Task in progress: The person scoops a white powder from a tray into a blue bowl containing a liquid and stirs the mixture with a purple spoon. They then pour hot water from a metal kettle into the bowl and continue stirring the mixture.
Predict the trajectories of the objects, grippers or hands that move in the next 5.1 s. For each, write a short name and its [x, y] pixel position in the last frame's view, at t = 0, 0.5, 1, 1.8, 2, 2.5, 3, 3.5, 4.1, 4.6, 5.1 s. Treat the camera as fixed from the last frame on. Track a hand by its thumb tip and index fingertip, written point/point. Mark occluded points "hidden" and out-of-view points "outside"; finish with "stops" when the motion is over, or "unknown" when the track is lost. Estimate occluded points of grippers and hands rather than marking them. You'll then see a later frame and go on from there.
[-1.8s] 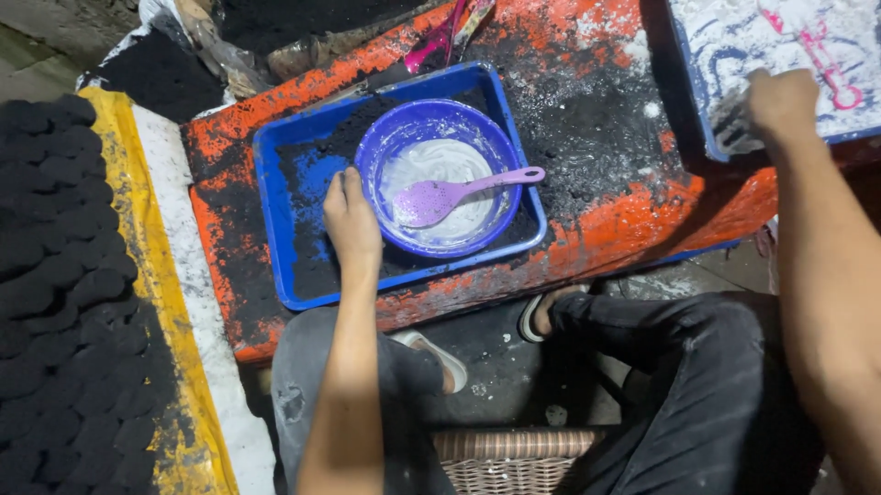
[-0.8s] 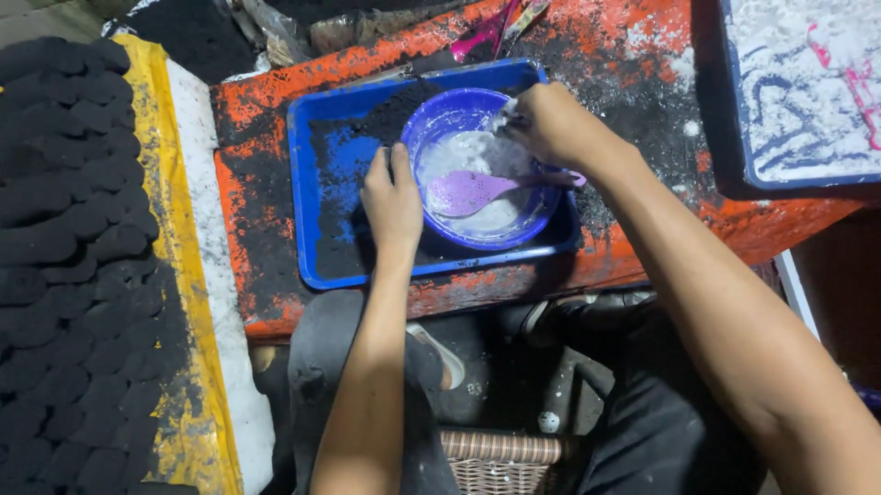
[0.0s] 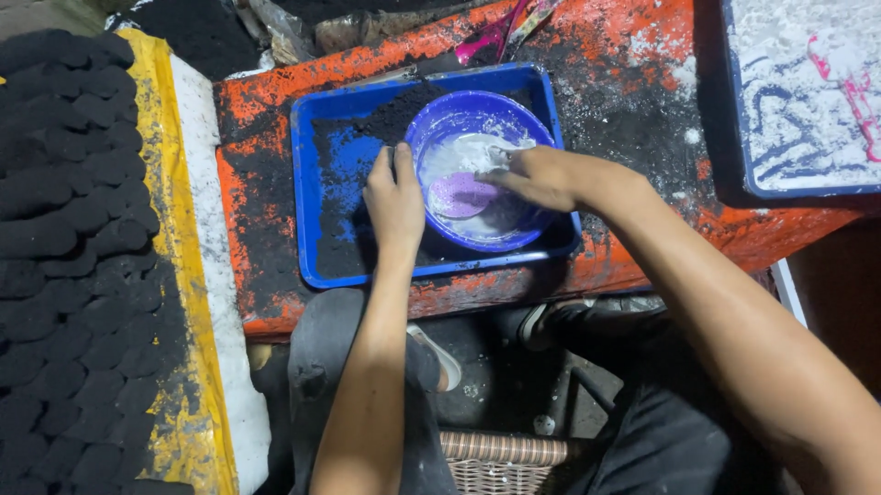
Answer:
purple plastic spoon: [487, 191] [487, 191] [487, 191] [487, 191] [487, 191] [492, 188] [530, 167] [547, 218] [567, 122] [587, 136] [552, 202]
round blue bowl: [482, 170] [482, 170] [482, 170] [482, 170] [482, 170] [482, 170] [484, 178] [491, 179] [495, 179] [498, 186] [497, 187]
left hand: [399, 147]/[402, 151] [401, 146]/[394, 148] [402, 147]/[395, 147] [403, 145]/[395, 147] [403, 146]/[386, 144] [399, 148]/[402, 153] [413, 169]/[408, 174] [419, 169]/[410, 171] [420, 179]/[404, 161] stops
right hand: [480, 174]/[509, 192] [498, 165]/[506, 172] [493, 144]/[502, 163] [510, 152]/[510, 143] [522, 142]/[505, 138] [510, 202]/[502, 184] [521, 173]/[504, 157] [543, 224]/[525, 196] [544, 145]/[542, 129] [542, 180]/[564, 175] [520, 232]/[532, 232]

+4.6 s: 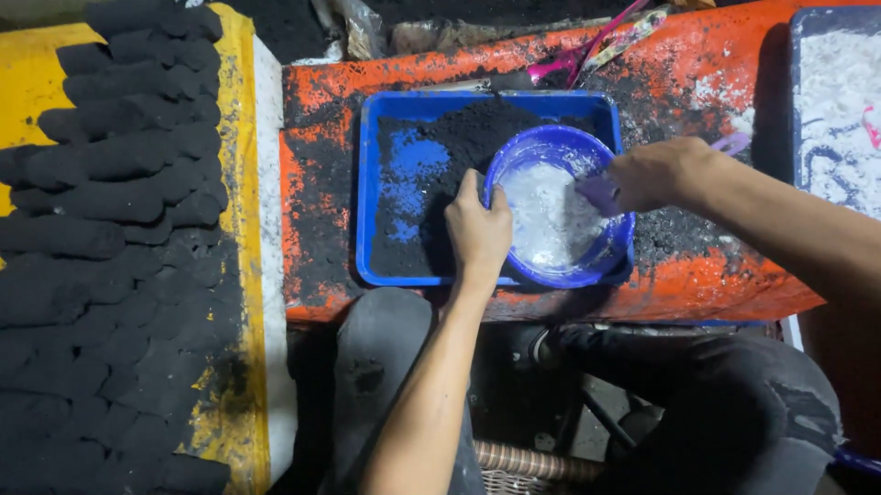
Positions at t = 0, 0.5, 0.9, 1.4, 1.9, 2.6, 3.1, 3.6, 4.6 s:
purple plastic spoon: [655, 170] [609, 229] [611, 226] [648, 192] [655, 200] [661, 192] [654, 186] [649, 187] [644, 177]
round blue bowl: [559, 206] [558, 206] [562, 199] [560, 189] stops
left hand: [492, 190]/[477, 172] [492, 187]/[477, 170] [499, 178]/[492, 172] [500, 169]/[491, 174] [502, 167]/[490, 173] stops
right hand: [610, 207]/[629, 205] [582, 254]/[589, 255] [572, 235]/[567, 222] [608, 202]/[597, 174] [601, 206]/[621, 194] [611, 200]/[609, 181] [609, 195]/[606, 168] [605, 193]/[614, 172] [609, 189]/[617, 170]

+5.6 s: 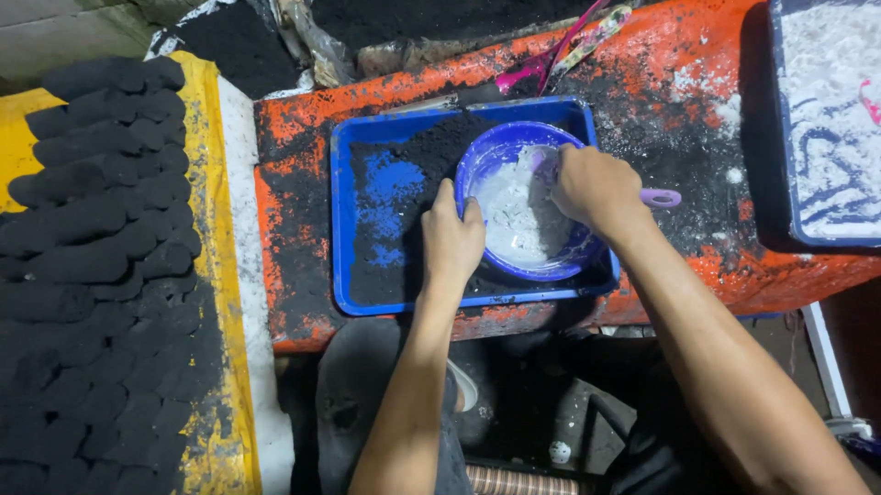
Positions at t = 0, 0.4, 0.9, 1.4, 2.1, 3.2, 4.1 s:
purple plastic spoon: [595, 179] [591, 180] [591, 197] [582, 245] [601, 200] [555, 213] [616, 190]
left hand: [473, 201]/[455, 180] [473, 199]/[452, 181] [466, 199]/[446, 184] [463, 200]/[447, 186] [473, 205]/[454, 182] [474, 182]/[465, 192] [474, 184]/[467, 197]
right hand: [574, 172]/[568, 167] [559, 185]/[561, 169] [554, 207]/[563, 197] [538, 252]/[544, 247] [580, 185]/[577, 190] [512, 214]/[510, 206] [592, 210]/[607, 194]

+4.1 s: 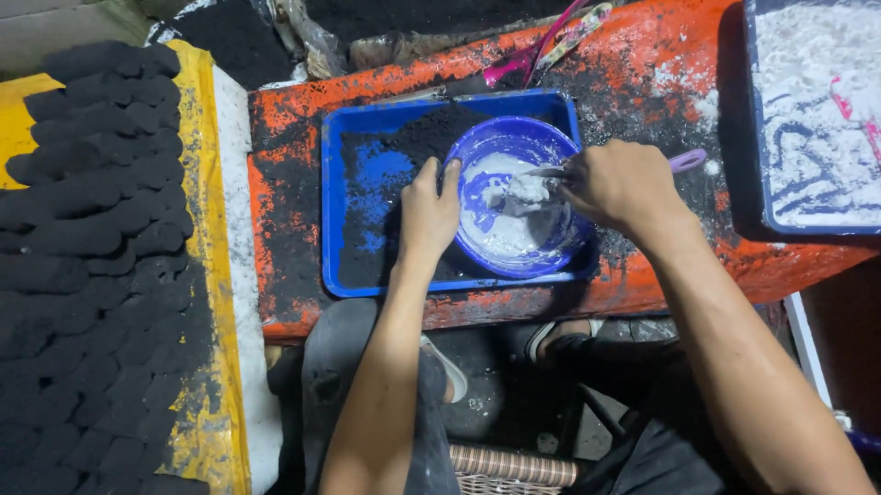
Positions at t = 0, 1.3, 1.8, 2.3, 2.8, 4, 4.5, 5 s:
purple plastic spoon: [595, 175] [595, 154] [592, 162] [575, 162] [570, 173] [555, 238] [520, 239] [590, 195]
left hand: [458, 166]/[452, 180] [459, 166]/[444, 162] [453, 166]/[438, 162] [461, 168]/[443, 164] [463, 180]/[445, 166] [452, 181]/[443, 176] [447, 179]/[439, 172] [451, 170]/[446, 179]
right hand: [571, 193]/[586, 179] [553, 170]/[595, 174] [544, 176]/[590, 177] [528, 189]/[564, 167] [536, 169]/[516, 153] [541, 235]/[562, 252] [490, 220]/[497, 220] [556, 201]/[563, 194]

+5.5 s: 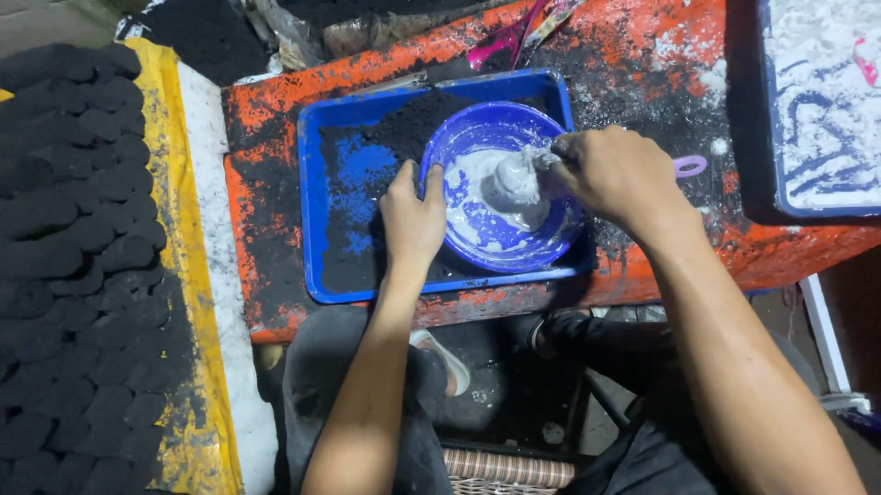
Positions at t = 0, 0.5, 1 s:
purple plastic spoon: [600, 165] [581, 167] [584, 167]
right hand: [558, 169]/[572, 170] [546, 189]/[555, 174] [537, 190]/[559, 173]

